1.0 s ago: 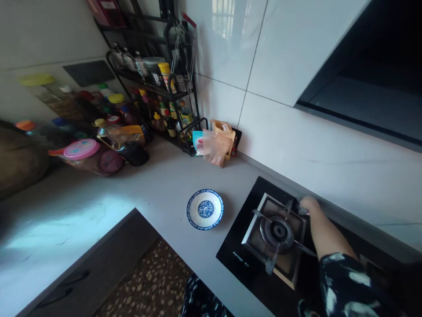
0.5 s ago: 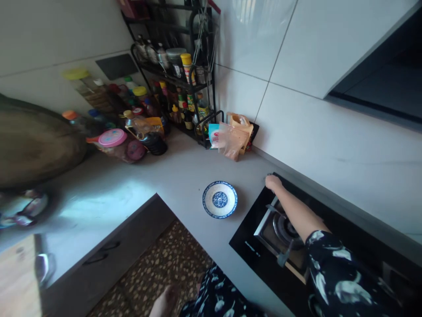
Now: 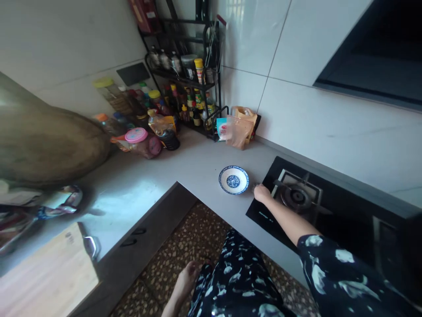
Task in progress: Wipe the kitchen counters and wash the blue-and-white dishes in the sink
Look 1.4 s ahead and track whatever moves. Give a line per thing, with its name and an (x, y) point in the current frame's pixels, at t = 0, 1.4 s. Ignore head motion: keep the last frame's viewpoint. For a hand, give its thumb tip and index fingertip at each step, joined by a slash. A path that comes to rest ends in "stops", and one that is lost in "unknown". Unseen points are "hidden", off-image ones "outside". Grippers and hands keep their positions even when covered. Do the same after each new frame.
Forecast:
dark gray cleaning rag: (255, 188) (273, 215)
left hand: (196, 269)/(197, 263) (219, 190)/(216, 189)
right hand: (257, 192)/(257, 190) (270, 215)/(273, 219)

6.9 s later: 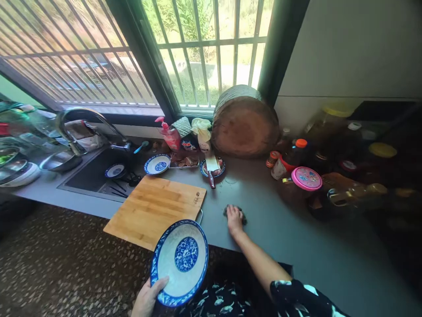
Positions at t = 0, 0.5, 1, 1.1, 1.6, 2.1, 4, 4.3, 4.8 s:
blue-and-white dish: (181, 262) (154, 237) (135, 220) (134, 220) (130, 234) (133, 245) (115, 255) (104, 255) (38, 258)
dark gray cleaning rag: (236, 214) (225, 205) (215, 196) (211, 204) (209, 207) (238, 183) (212, 191) (206, 212) (202, 261)

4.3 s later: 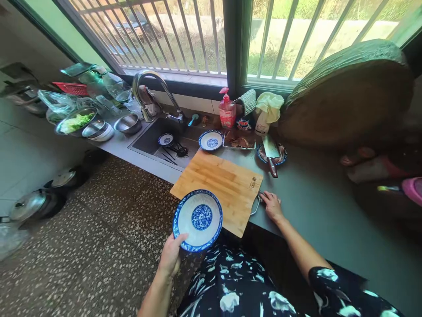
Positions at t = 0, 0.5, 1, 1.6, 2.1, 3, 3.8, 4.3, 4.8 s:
blue-and-white dish: (198, 220) (143, 206) (110, 181) (87, 161) (71, 155) (71, 149) (121, 144) (148, 141) hidden
dark gray cleaning rag: (262, 197) (261, 242) (179, 169) (144, 160) (113, 151) (121, 142) hidden hidden (114, 115)
left hand: (189, 234)/(188, 223) (136, 216)/(140, 209) (106, 193)/(110, 188) (82, 173)/(84, 172) (64, 163)/(68, 164) (61, 155)/(68, 154) unknown
right hand: (269, 200)/(262, 194) (263, 241)/(257, 232) (179, 171)/(181, 166) (146, 162)/(143, 162) (114, 153)/(111, 152) (121, 144)/(120, 141) unknown

